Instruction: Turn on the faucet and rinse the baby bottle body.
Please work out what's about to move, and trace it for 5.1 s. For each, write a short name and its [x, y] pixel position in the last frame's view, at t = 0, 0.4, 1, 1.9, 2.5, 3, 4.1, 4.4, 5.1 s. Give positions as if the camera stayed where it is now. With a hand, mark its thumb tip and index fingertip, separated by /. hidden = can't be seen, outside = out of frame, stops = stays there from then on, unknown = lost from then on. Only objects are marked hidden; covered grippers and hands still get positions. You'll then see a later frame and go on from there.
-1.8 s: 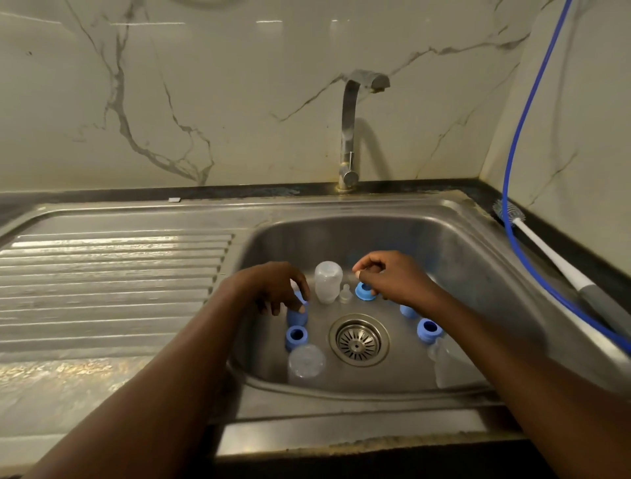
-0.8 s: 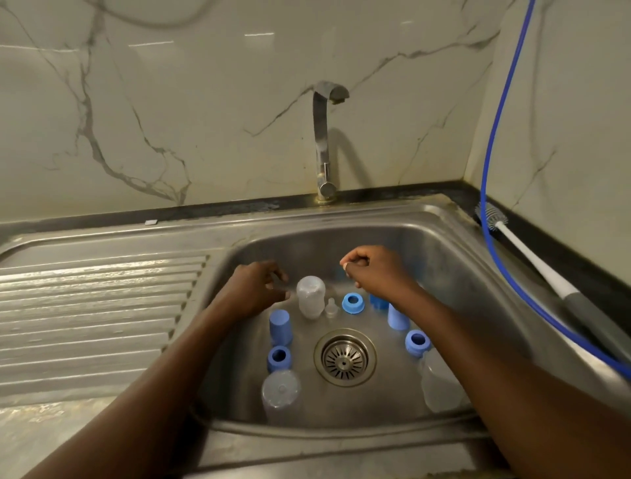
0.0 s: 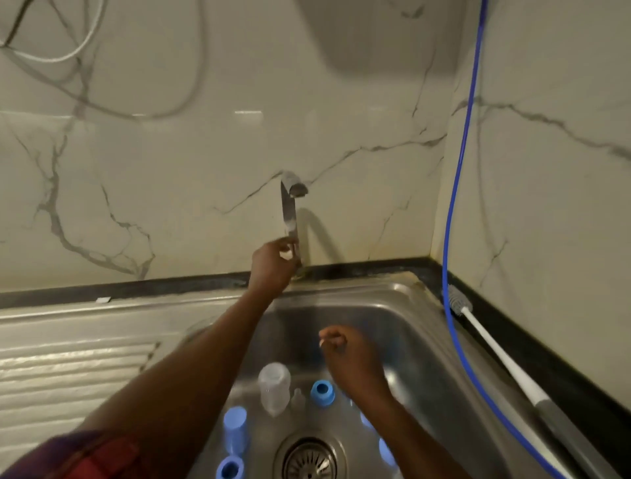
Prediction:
small clear baby bottle with colorful print: [274, 387] [274, 387] [274, 387] [274, 387] [272, 379] [301, 329] [297, 315] stops
left hand: [297, 256]/[294, 237] [293, 244]/[294, 240] [291, 246]/[290, 243] [291, 260]/[280, 255] [278, 378]/[278, 343] [308, 352]/[299, 330] [315, 337]/[297, 298] stops
right hand: [329, 338]/[318, 335] [323, 339]/[313, 340] [314, 345]/[310, 340] [315, 346]/[317, 320] [326, 342]/[322, 328] [305, 311]/[317, 291] [300, 239]/[295, 232] [290, 240]/[289, 241] [290, 241]/[290, 242]

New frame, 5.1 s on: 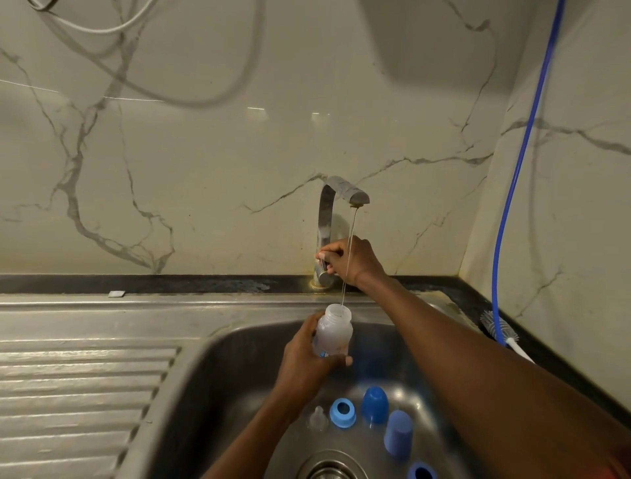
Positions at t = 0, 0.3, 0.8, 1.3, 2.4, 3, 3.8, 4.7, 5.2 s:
small clear baby bottle with colorful print: [333, 332] [336, 330] [332, 324] [347, 311] [334, 316] [339, 314] [341, 324] [340, 323] [344, 351]
left hand: [350, 358]/[332, 314] [355, 357]/[337, 318] [353, 339]/[326, 301] [353, 347]/[345, 310] [348, 341]/[335, 309] [351, 339]/[345, 310] [343, 344]/[340, 322] [357, 350]/[345, 319] [350, 378]/[322, 314]
right hand: [323, 251]/[321, 251] [356, 258]/[350, 265] [327, 287]/[335, 303] [336, 306]/[350, 286] [325, 300]/[335, 282] [332, 304]/[341, 284] [328, 310]/[335, 290] [324, 323]/[340, 288] [330, 360]/[339, 310]

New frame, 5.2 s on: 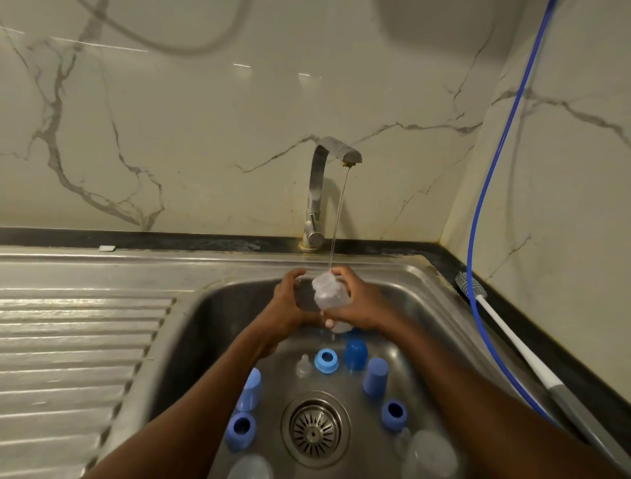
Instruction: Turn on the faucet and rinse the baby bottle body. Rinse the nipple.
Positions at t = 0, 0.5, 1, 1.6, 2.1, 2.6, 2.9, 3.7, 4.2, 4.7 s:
small clear baby bottle with colorful print: [331, 300] [322, 380] [318, 355] [314, 292] [327, 403] [308, 315] [284, 328] [285, 331] [292, 347] [291, 354]
clear silicone nipple: [304, 366] [304, 366] [304, 366] [304, 366] [304, 366] [304, 366] [304, 366] [324, 373] [335, 339] [344, 332]
left hand: [335, 326]/[311, 271] [307, 354]/[310, 332] [306, 359]/[312, 317] [320, 317]/[318, 291] [308, 369]/[321, 353] [301, 319]/[300, 305] [291, 334]/[283, 307] [285, 331]/[281, 291] [295, 356]/[299, 317] [297, 369]/[296, 315]
right hand: [318, 312]/[327, 268] [345, 387]/[316, 363] [321, 370]/[312, 334] [298, 293]/[301, 265] [325, 406]/[312, 378] [323, 300]/[305, 317] [321, 363]/[318, 358] [325, 366]/[321, 360] [337, 335]/[332, 329] [337, 329]/[337, 329]

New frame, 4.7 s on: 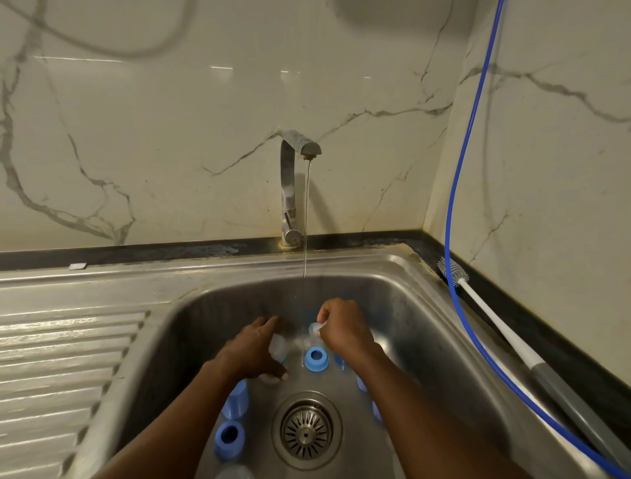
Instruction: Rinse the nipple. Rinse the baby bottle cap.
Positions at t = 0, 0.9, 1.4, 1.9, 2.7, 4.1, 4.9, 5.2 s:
clear silicone nipple: [317, 331] [312, 306] [298, 297] [301, 291] [297, 291] [294, 363] [294, 370] [294, 370]
light blue screw ring cap: [315, 359] [315, 359] [315, 359] [315, 359] [315, 359] hidden [305, 329] [303, 309]
left hand: [284, 371]/[281, 315] [304, 307]/[304, 292] [297, 307]/[297, 295] [299, 303]/[297, 293] [298, 306]/[288, 296] [276, 305]/[277, 283] [287, 308]/[293, 291] [310, 322]/[312, 291]
right hand: [322, 326]/[322, 326] [313, 303]/[303, 294] [289, 300]/[294, 283] [299, 291]/[298, 289] [288, 295]/[292, 284] [293, 368]/[292, 356] [303, 332]/[297, 317] [310, 309]/[304, 298]

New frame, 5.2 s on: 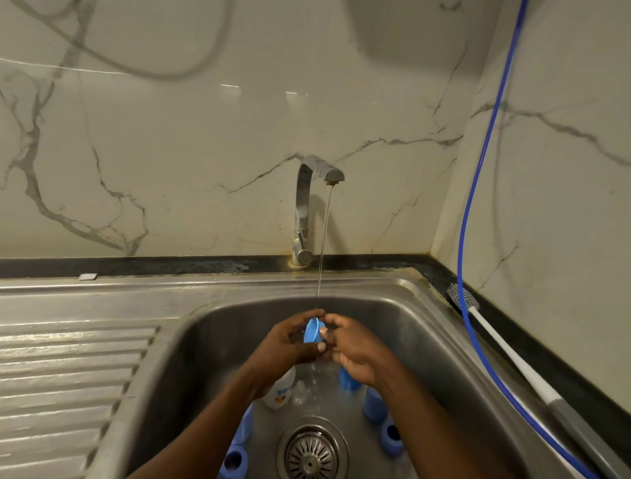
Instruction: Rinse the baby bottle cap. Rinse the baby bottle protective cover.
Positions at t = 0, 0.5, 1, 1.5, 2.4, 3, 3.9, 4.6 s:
light blue screw ring cap: [314, 331] [313, 319] [310, 321] [313, 318] [329, 366] [315, 387] [324, 383] [324, 383]
translucent blue dome cover: [348, 379] [348, 379] [348, 379] [348, 379] [348, 379] [348, 379] [341, 380] [305, 328]
left hand: [321, 345]/[323, 313] [312, 333]/[310, 310] [315, 333]/[308, 317] [304, 326]/[309, 318] [298, 340]/[311, 319] [299, 336]/[310, 318] [299, 334]/[308, 316] [304, 344]/[304, 318]
right hand: [320, 331]/[313, 319] [300, 325]/[306, 304] [301, 311]/[306, 303] [297, 315]/[299, 304] [324, 377]/[321, 370] [321, 387]/[314, 375] [347, 365]/[344, 360] [292, 320]/[300, 327]

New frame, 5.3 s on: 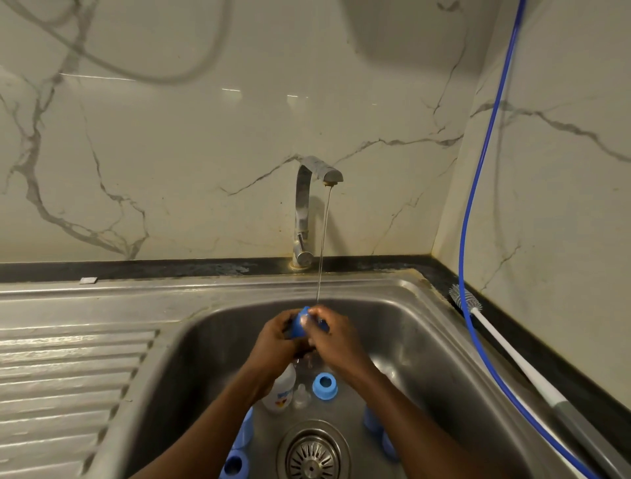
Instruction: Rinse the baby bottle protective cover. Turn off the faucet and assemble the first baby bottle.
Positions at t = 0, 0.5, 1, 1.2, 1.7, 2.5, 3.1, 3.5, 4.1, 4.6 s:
translucent blue dome cover: [305, 323] [313, 330] [317, 322] [316, 331] [314, 323] [334, 367] [343, 379] [348, 378] stops
left hand: [311, 345]/[309, 316] [323, 356]/[318, 320] [321, 344]/[312, 315] [320, 351]/[321, 321] [319, 345]/[306, 318] [287, 330]/[293, 306] [288, 329]/[292, 304] [281, 315]/[283, 296] [271, 316]/[271, 297] [279, 320]/[282, 303]
right hand: [302, 314]/[302, 313] [297, 313]/[305, 320] [295, 322]/[301, 314] [309, 325]/[305, 315] [294, 329]/[297, 313] [335, 375]/[340, 358] [349, 362]/[347, 346] [339, 258]/[332, 250] [302, 232]/[303, 232] [356, 297]/[347, 295]

